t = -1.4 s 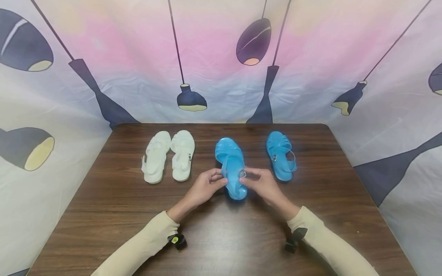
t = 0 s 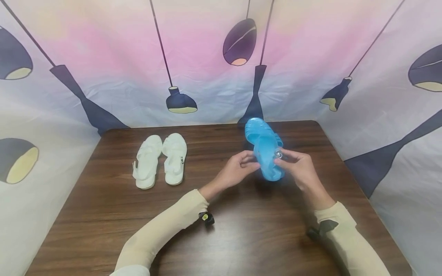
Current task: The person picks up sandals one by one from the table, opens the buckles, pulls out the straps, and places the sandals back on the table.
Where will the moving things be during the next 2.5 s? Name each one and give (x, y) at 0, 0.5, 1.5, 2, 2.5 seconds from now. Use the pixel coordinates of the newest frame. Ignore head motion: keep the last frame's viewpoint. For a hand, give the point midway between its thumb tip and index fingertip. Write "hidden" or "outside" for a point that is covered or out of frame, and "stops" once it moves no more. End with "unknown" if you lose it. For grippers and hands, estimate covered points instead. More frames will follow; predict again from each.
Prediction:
blue sandal: (264, 149) (281, 141) (298, 147) (298, 149) (296, 152)
left hand: (254, 160) (257, 160) (264, 164) stops
right hand: (272, 155) (291, 147) (307, 150) (306, 152) (303, 155)

